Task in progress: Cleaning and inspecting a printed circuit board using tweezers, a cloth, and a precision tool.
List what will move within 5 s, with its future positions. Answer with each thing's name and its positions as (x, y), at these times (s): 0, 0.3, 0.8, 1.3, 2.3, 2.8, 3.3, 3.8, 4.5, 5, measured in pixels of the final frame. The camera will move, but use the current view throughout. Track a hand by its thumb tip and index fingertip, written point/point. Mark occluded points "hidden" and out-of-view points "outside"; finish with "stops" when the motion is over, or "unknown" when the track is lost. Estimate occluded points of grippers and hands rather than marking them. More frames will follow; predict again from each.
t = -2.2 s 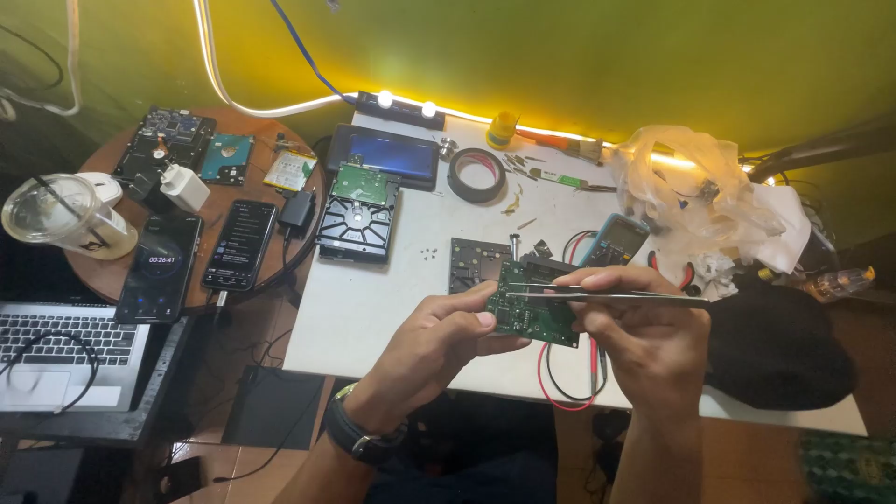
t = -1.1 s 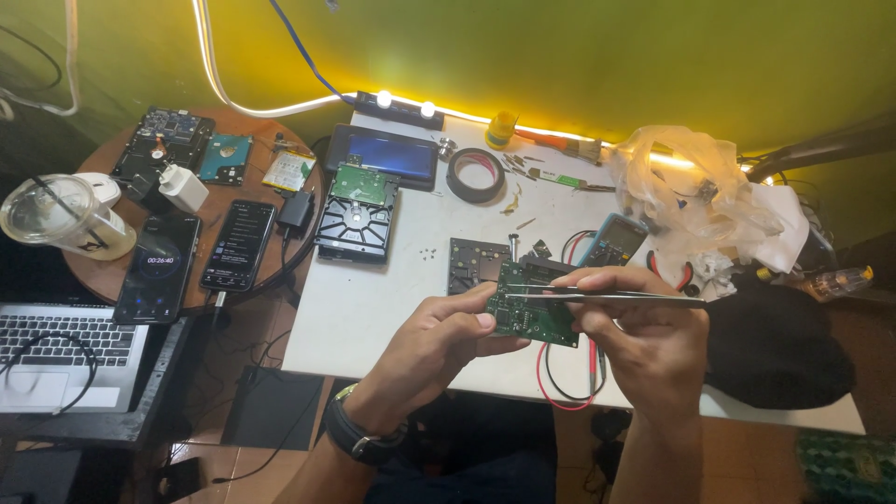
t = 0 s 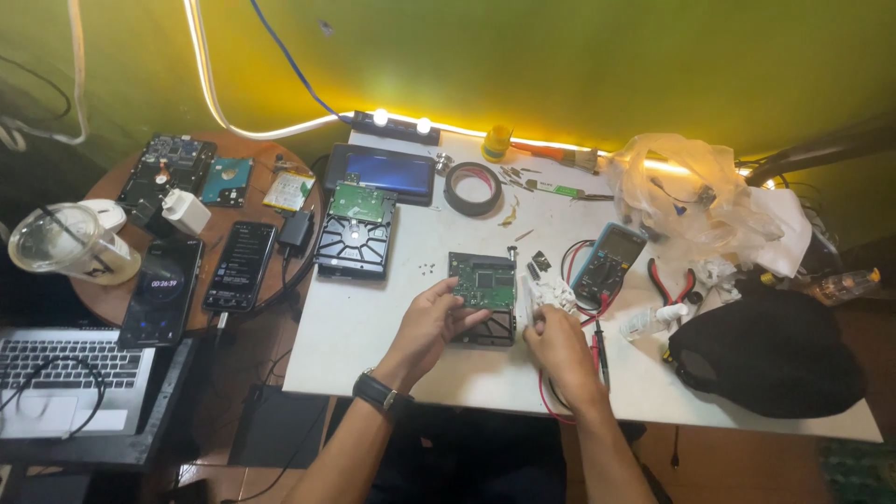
green circuit board: (484, 284) (506, 281) (504, 275) (500, 282) (510, 286) (506, 285) (507, 291) (496, 289) (492, 292) (501, 312)
metal tweezers: (529, 305) (537, 331) (537, 331) (537, 331) (537, 331) (537, 331) (537, 331) (537, 331) hidden hidden
small spray bottle: (652, 321) (652, 321) (664, 318) (601, 334) (574, 312) (661, 318) stops
crumpled white cloth: (552, 291) (552, 291) (552, 291) (552, 291) (552, 291) (552, 291) (552, 291) (538, 285) (498, 290) (492, 280)
left hand: (458, 306)/(470, 284) (476, 293)/(489, 274) (465, 265)/(502, 260) (471, 282)/(495, 256) (480, 287)/(500, 283) (469, 282)/(495, 285) (471, 288)/(506, 279) (467, 292)/(486, 260) (475, 299)/(498, 278) (472, 291)/(512, 287)
right hand: (530, 331)/(532, 322) (595, 298)/(621, 280) (651, 311)/(701, 301) (616, 318)/(605, 278) (560, 310)/(585, 282) (653, 314)/(681, 308) (579, 306)/(576, 293) (551, 292)/(542, 279) (510, 301)/(498, 296) (499, 291)/(495, 279)

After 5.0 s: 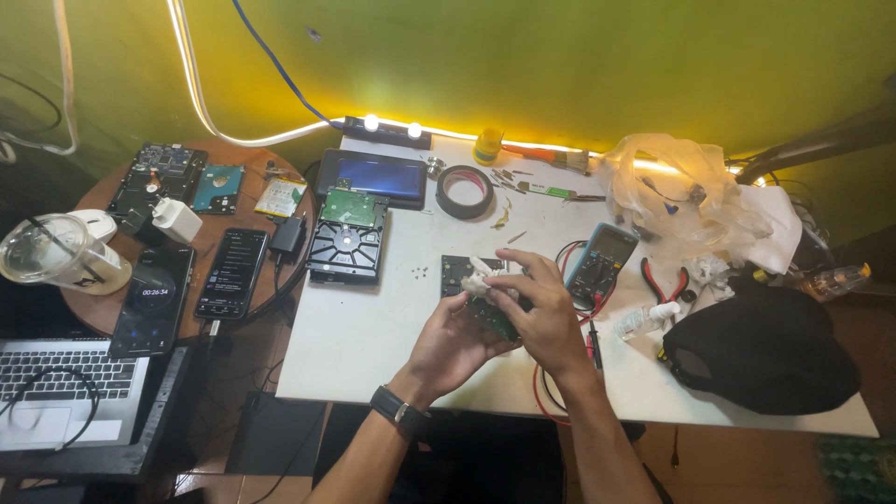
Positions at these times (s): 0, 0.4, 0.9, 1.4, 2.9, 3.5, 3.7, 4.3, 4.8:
green circuit board: (493, 312) (501, 319) (498, 320) (493, 313) (491, 305) (491, 300) (491, 298) (504, 298) (499, 298)
crumpled white cloth: (480, 280) (498, 283) (494, 284) (504, 265) (491, 265) (520, 261) (523, 261) (545, 267) (549, 269)
left hand: (463, 292)/(504, 288) (473, 290)/(517, 286) (469, 290)/(515, 293) (457, 287)/(506, 291) (465, 267)/(508, 293) (474, 300)/(482, 291) (473, 298)/(474, 284) (488, 294)/(489, 280) (476, 294)/(479, 279)
right hand: (490, 291)/(486, 279) (495, 283)/(495, 270) (515, 270)/(507, 264) (521, 270)/(514, 265) (501, 273)/(499, 259) (523, 268)/(521, 258) (528, 267)/(525, 247) (533, 269)/(533, 257) (545, 277)/(554, 256)

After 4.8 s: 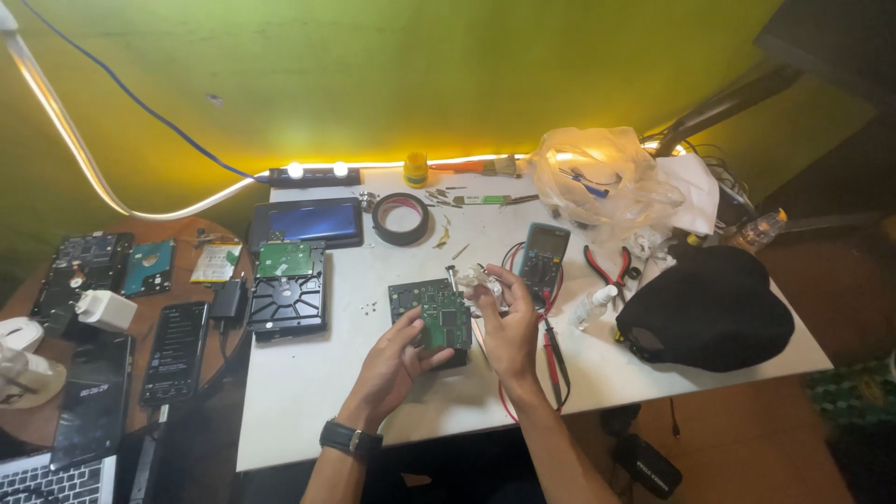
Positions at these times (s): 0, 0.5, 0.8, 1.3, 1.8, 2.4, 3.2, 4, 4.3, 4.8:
crumpled white cloth: (480, 284) (454, 299) (458, 298) (453, 309) (471, 303) (456, 311) (457, 320) (435, 332) (494, 316) (466, 336)
left hand: (420, 323)/(425, 306) (436, 332)/(440, 312) (434, 334)/(433, 314) (438, 340)/(448, 311) (427, 338)/(434, 313) (427, 340)/(434, 316) (435, 341)/(444, 312) (439, 346)/(448, 318) (437, 353)/(443, 320) (438, 350)/(441, 319)
right hand: (482, 292)/(487, 269) (462, 302)/(463, 292) (468, 296)/(467, 291) (459, 309)/(456, 292) (478, 293)/(480, 284) (469, 293)/(469, 286) (474, 311)/(469, 295) (482, 320)/(465, 302) (529, 301)/(528, 277) (510, 294)/(503, 285)

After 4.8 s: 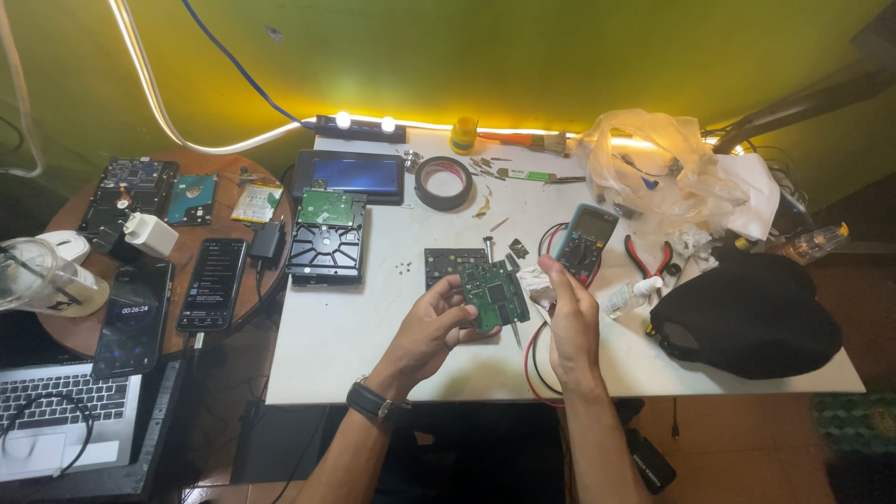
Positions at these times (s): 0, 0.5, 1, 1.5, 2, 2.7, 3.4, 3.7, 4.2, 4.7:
green circuit board: (494, 294) (492, 291) (492, 288) (485, 286) (486, 290) (479, 288) (456, 302) (458, 313) (464, 303) (463, 284)
left hand: (479, 311)/(484, 282) (476, 309)/(483, 281) (474, 306)/(483, 278) (470, 295)/(476, 269) (467, 304)/(458, 265) (462, 299)/(452, 259) (441, 283)/(468, 286) (455, 284)/(477, 303) (444, 298)/(438, 277) (437, 280)/(434, 265)
right hand: (556, 267)/(547, 258) (528, 279)/(527, 268) (518, 291)/(522, 278) (510, 288)/(514, 259) (510, 284)/(507, 261) (507, 288)/(512, 258) (443, 329)/(452, 301) (456, 319)/(470, 281) (485, 302)/(487, 282) (487, 291)/(488, 273)

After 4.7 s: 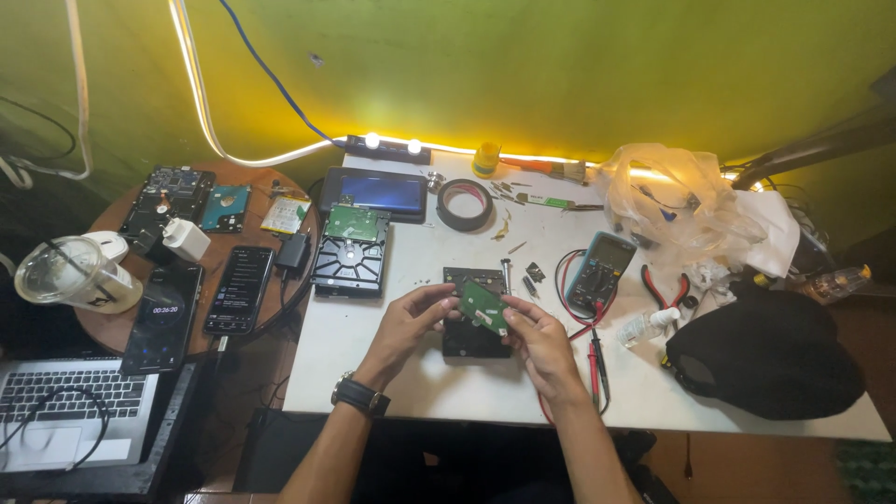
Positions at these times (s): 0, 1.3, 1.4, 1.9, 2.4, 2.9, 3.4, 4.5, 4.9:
green circuit board: (482, 307) (473, 283) stops
left hand: (458, 302)/(455, 286) (451, 279)/(449, 260) (449, 280)/(447, 260) (448, 283)/(447, 260) (448, 282)/(447, 260) (446, 281)/(445, 259) (446, 284)/(445, 261) (444, 280)/(442, 261) (451, 284)/(453, 265)
right hand: (505, 315)/(506, 297) (493, 277)/(494, 261) (493, 278)/(493, 262) (494, 277)/(492, 262) (490, 284)/(489, 265) stops

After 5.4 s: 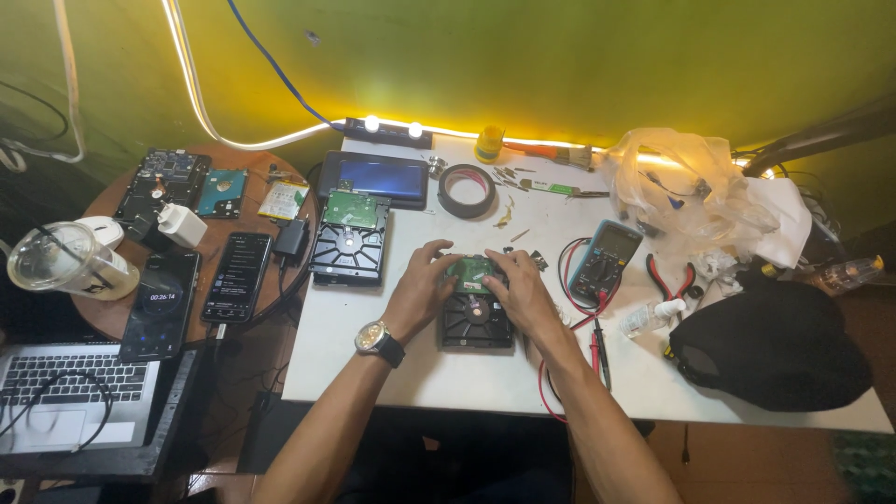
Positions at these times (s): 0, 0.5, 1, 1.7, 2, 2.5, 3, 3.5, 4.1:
silver precision screwdriver: (508, 251) (508, 251) (510, 276) (513, 275) (513, 272) (521, 271) (539, 262) (551, 277) (554, 291)
thin screwdriver bit: hidden hidden hidden hidden hidden (516, 332) (498, 290) (494, 282) (493, 278)
left hand: (452, 278)/(459, 255) (441, 283)/(450, 269) (449, 288)/(453, 280) (476, 296)/(480, 294) (475, 297)/(478, 297) (477, 301)/(482, 293) (491, 297)/(494, 285) (490, 285)/(492, 279) (478, 262)/(485, 270)
right hand: (487, 276)/(489, 253) (515, 280)/(510, 265) (514, 292)/(509, 280) (514, 280)/(512, 273) (514, 280)/(508, 267) (523, 273)/(530, 246) (546, 259)/(581, 224) (510, 277)/(517, 273) (512, 274)/(517, 271)

